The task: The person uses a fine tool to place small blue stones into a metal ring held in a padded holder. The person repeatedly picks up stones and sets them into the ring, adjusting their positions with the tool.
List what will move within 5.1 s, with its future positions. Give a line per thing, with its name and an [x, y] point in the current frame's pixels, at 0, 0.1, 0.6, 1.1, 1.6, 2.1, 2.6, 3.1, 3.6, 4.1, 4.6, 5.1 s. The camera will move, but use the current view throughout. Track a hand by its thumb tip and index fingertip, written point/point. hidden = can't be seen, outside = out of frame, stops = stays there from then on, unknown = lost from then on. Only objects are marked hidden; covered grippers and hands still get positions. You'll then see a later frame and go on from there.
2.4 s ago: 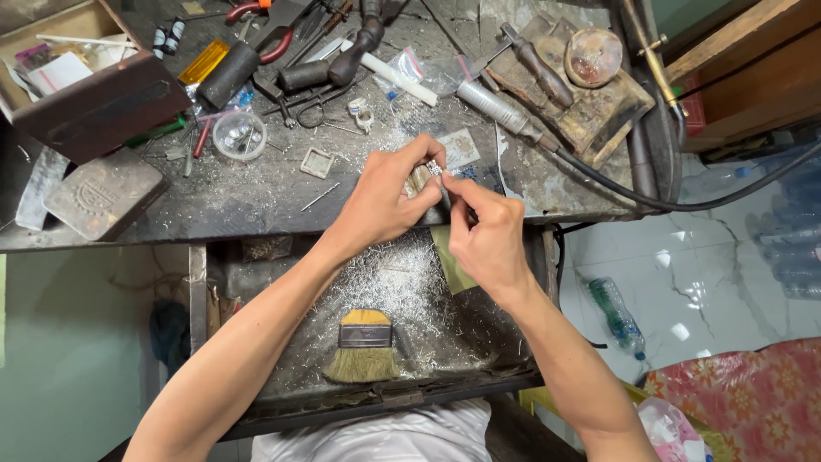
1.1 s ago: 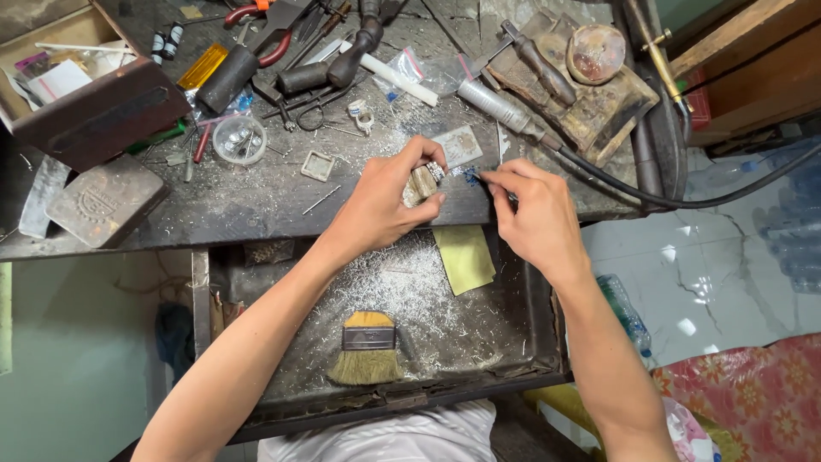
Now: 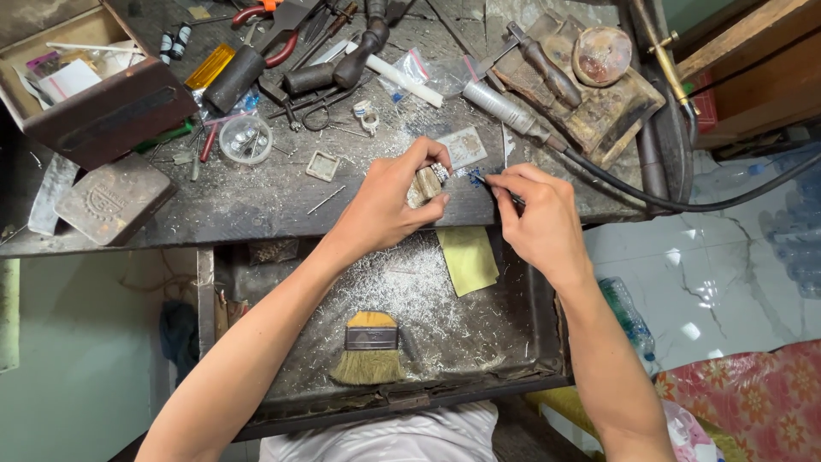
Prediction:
fine stone-setting tool: [491, 185] [491, 185] [493, 185] [491, 183] [492, 178] [484, 157] [494, 178] stops
right hand: [501, 187]/[486, 180] [501, 186]/[486, 180] [500, 185]/[488, 181] [499, 186]/[487, 179] [505, 181]/[498, 176] [494, 159]/[473, 153] [503, 182]/[487, 173] [498, 188]/[487, 180] stops

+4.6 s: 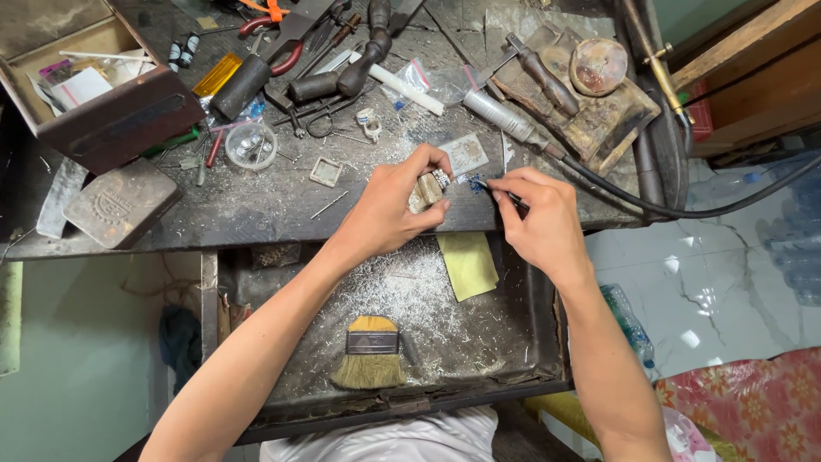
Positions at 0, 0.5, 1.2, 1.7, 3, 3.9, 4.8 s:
fine stone-setting tool: [495, 189] [493, 189] [492, 190] [492, 190] [467, 201] [465, 201] [453, 202]
left hand: [443, 208]/[446, 175] [444, 209]/[446, 175] [444, 210]/[446, 174] [443, 208]/[446, 175] [447, 190]/[452, 174] stops
right hand: [499, 191]/[487, 187] [498, 191]/[486, 187] [498, 192]/[486, 188] [497, 193]/[486, 187] [473, 197]/[453, 188] [473, 197]/[451, 191] [478, 201]/[455, 206]

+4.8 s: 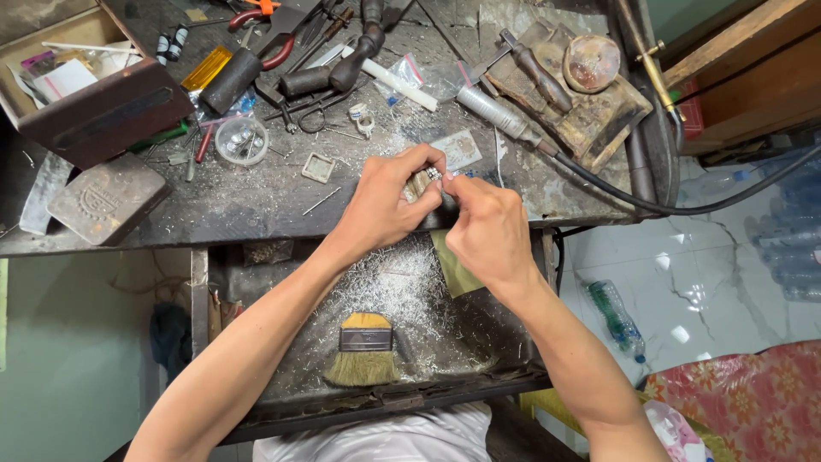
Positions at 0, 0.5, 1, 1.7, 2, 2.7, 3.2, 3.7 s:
fine stone-setting tool: [446, 198] [464, 176] [476, 161] [485, 181] [484, 178] [490, 178] [464, 193] [458, 193]
right hand: [472, 196]/[448, 201] [478, 178]/[456, 175] [484, 160]/[467, 152] [494, 183]/[478, 176] [492, 181]/[477, 176] [496, 178]/[481, 170] [467, 191]/[449, 181] [468, 193]/[449, 173]

